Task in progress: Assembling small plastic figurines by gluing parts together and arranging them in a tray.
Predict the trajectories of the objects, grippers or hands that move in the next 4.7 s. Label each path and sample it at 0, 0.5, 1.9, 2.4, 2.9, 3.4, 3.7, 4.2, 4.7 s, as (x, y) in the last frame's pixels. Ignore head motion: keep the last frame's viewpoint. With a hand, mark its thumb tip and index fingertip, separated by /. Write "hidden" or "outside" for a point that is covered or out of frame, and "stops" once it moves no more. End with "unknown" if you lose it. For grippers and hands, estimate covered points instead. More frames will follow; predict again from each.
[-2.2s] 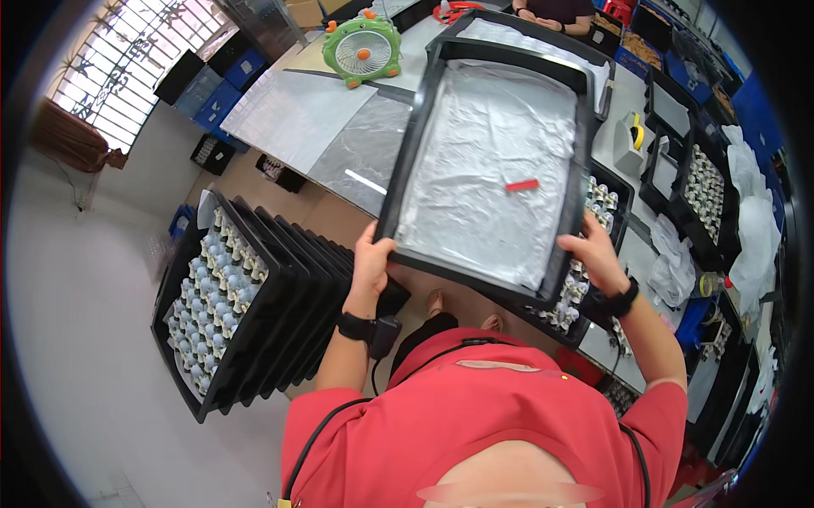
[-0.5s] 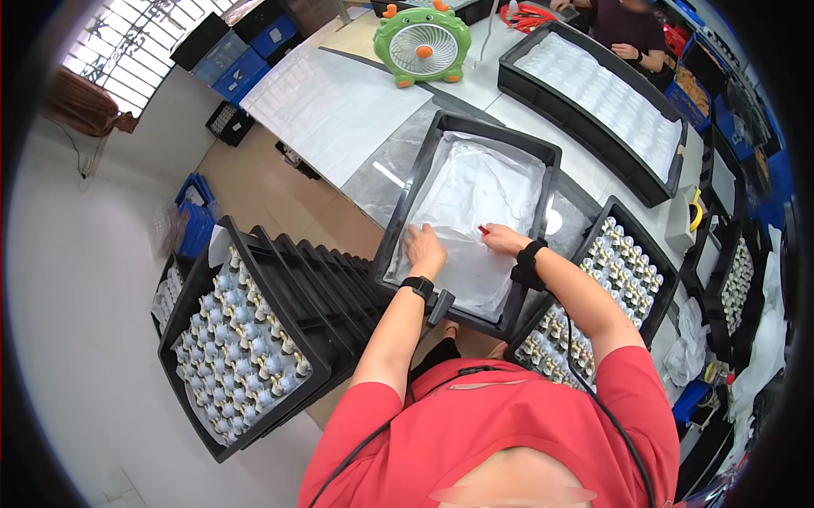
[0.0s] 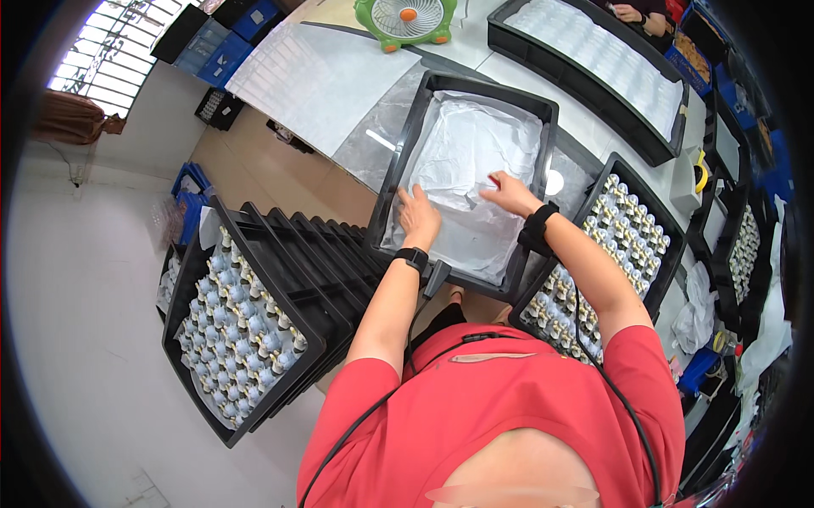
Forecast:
small red tool: (495, 180) (516, 198) (506, 200) (506, 197) hidden hidden hidden hidden hidden
wrinkled white paper sheet: (468, 155) (473, 161) (484, 158) (467, 161) (466, 174) (469, 172) (453, 191) (465, 221) (700, 283)
left hand: (428, 207)/(415, 191) (427, 209)/(412, 191) (478, 215)/(488, 206) (419, 193)/(416, 180) (423, 204)/(415, 181) (419, 194)/(398, 174) (406, 183)/(398, 165) (472, 200)/(473, 180) (528, 229)/(534, 203)
right hand: (480, 195)/(491, 180) (504, 199)/(495, 204) (496, 199)/(491, 205) (498, 196)/(496, 207) (483, 237)/(486, 239) (473, 213)/(485, 198) (486, 210)/(488, 205) (470, 212)/(479, 180) (707, 312)/(710, 309)

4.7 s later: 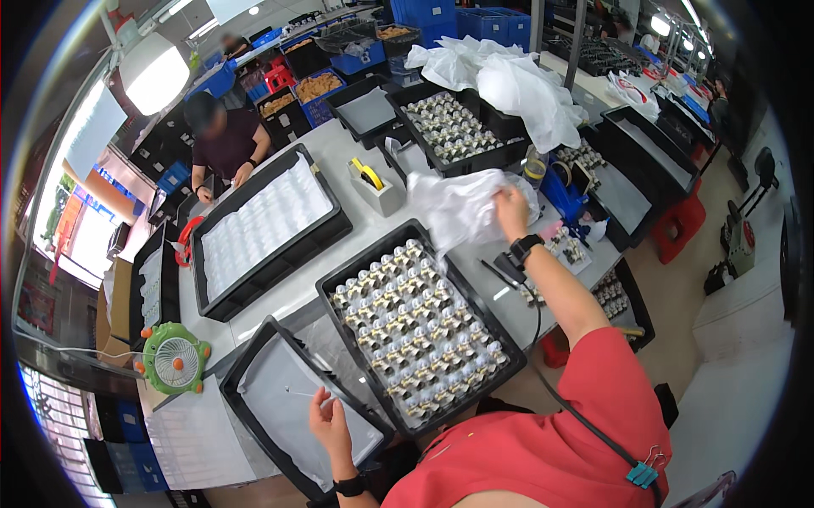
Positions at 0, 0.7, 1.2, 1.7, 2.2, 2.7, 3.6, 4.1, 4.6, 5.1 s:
wrinkled white paper sheet: (460, 206) (512, 209) (512, 201) stops
left hand: (338, 401)/(321, 387) (383, 427)/(362, 417) (417, 415)/(410, 402) (430, 417)/(423, 406) (452, 440)/(442, 428) outside (384, 440)/(370, 431) (392, 435)/(383, 427) (398, 432)/(389, 422) (394, 429)/(386, 419)
right hand: (492, 198)/(491, 192) (506, 189)/(503, 187) (480, 246)/(481, 252) (490, 266)/(488, 270) (497, 252)/(494, 245) (498, 250)/(493, 239) (400, 174)/(416, 174) (425, 181)/(427, 178) (419, 181)/(424, 183) (402, 184)/(415, 177)

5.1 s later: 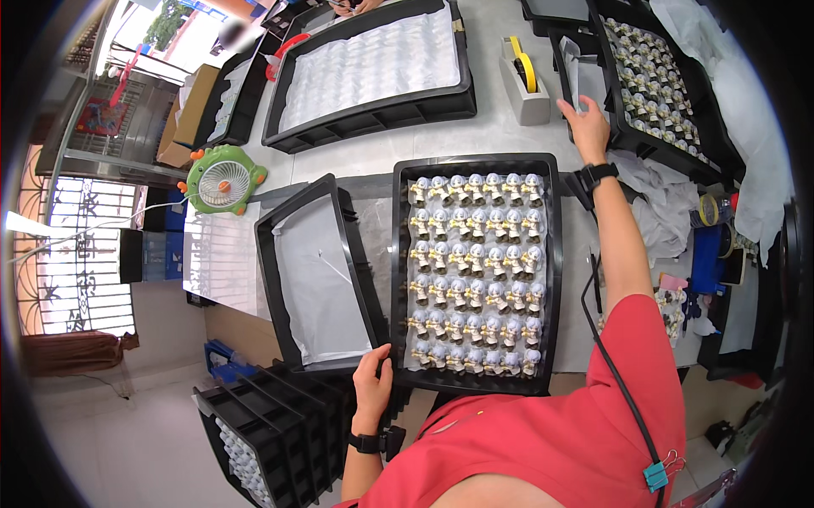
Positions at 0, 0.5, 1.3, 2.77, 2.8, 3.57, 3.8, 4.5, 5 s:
thin white liner sheet: (319, 283) (319, 283) (319, 283) (319, 236) (316, 238) (327, 227) (332, 244) (663, 163) (643, 169)
smooth white paper sheet: (580, 79) (558, 73) (332, 302) (307, 302) (309, 301) (330, 312) (335, 308) (337, 307) (324, 320)
left hand: (388, 361)/(387, 347) (385, 352)/(384, 338) (326, 326)/(308, 323) (360, 303)/(325, 282) (361, 304)/(326, 282) (365, 310)/(336, 286) (363, 312)/(341, 286) (346, 320)/(326, 297) (326, 319)/(322, 314)
right hand: (560, 101)/(579, 102) (569, 125)/(570, 120) (371, 306)/(365, 287) (345, 249)/(347, 239) (339, 246)/(341, 236) (354, 248)/(336, 236) (340, 228)/(345, 225) (679, 195)/(692, 180) (656, 180)/(662, 175)

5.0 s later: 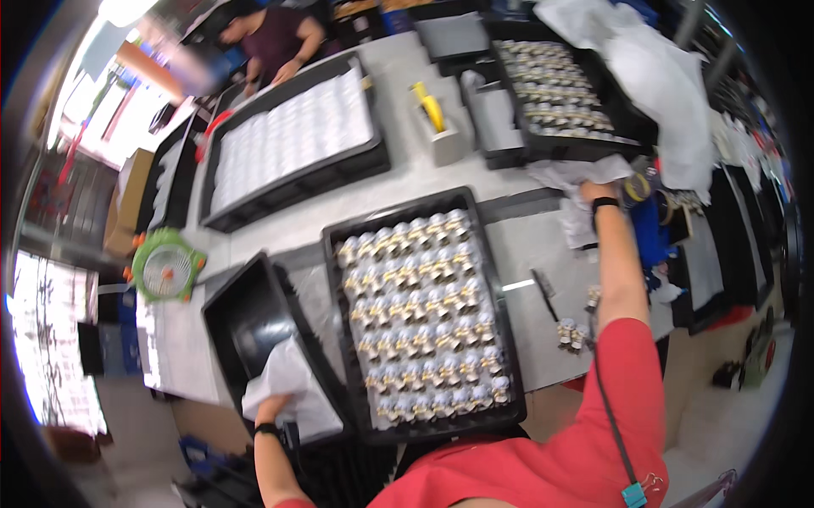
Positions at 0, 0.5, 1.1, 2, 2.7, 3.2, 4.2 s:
black plastic tray with paper lining: (273, 353) (273, 353) (273, 353) (293, 347) stops
thin white liner sheet: (579, 175) (581, 198) stops
smooth white paper sheet: (290, 387) (296, 379) (287, 356) (291, 348) stops
white-haired plastic figurine: hidden hidden hidden (383, 267) (383, 267) (386, 264) (315, 367)
left hand: (292, 387)/(287, 382) (290, 347)/(274, 328) (302, 334)/(280, 302) (313, 309)/(295, 278) (319, 319)/(299, 296) (318, 310)/(298, 291) (333, 372)/(299, 342)
right hand: (593, 182)/(598, 175) (358, 324)/(341, 305) (312, 315)/(302, 289) (341, 320)/(341, 307) (409, 277)/(399, 249) (403, 266)/(393, 244) (344, 369)/(325, 344)

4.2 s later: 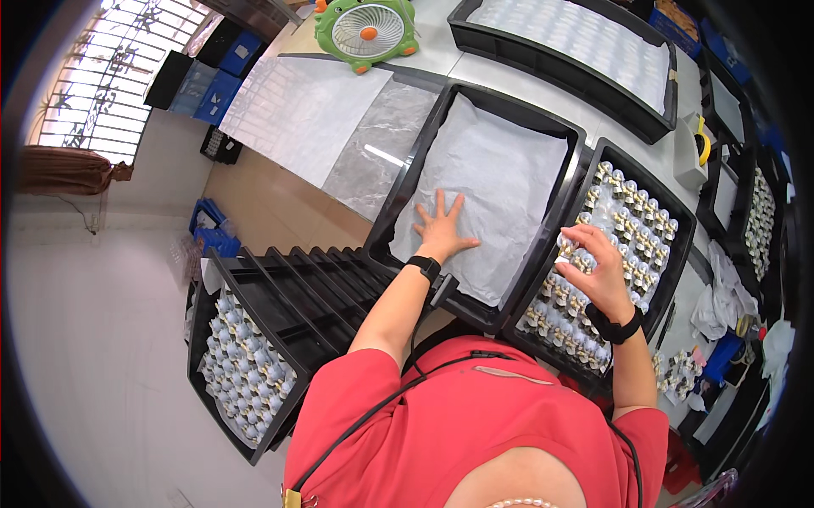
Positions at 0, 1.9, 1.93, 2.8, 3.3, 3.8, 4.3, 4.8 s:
white-haired plastic figurine: (567, 249) (557, 307) (556, 308) (491, 214) (477, 185) (465, 161) (455, 141) (455, 141)
left hand: (472, 245)/(458, 196) (541, 290)/(552, 280) (542, 289)/(555, 281) (495, 208)/(496, 198) (468, 140)/(459, 132) (461, 145)/(453, 133) (562, 246)/(578, 201) (516, 359)/(523, 339)
right hand: (565, 264)/(569, 233) (533, 333)/(590, 272) (532, 334)/(590, 272) (517, 265)/(522, 225) (509, 254)/(516, 229) (507, 257)/(515, 235) (601, 355)/(608, 320) (556, 370)/(550, 361)

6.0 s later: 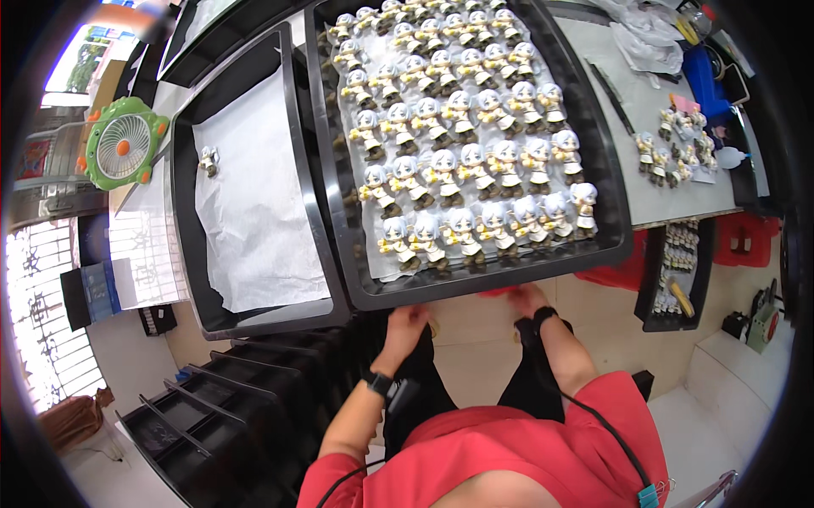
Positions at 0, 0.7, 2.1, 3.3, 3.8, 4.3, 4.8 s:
white-haired plastic figurine: (434, 48) (434, 48) (434, 48) (434, 48) (383, 37) (357, 113) (363, 118)
red plastic stool: (493, 293) (531, 327) hidden hidden hidden hidden hidden
left hand: (426, 312)/(425, 301) (463, 275)/(463, 258) (494, 370)/(509, 329) (361, 218)/(346, 152) (344, 101)/(346, 72) (324, 120)/(332, 95) (335, 122)/(339, 103)
right hand: (519, 275)/(515, 276) (514, 232)/(516, 222) (668, 253)/(661, 255) (444, 28)/(438, 8) (392, 52)/(372, 27) (376, 140)/(326, 92) (394, 152)/(340, 92)

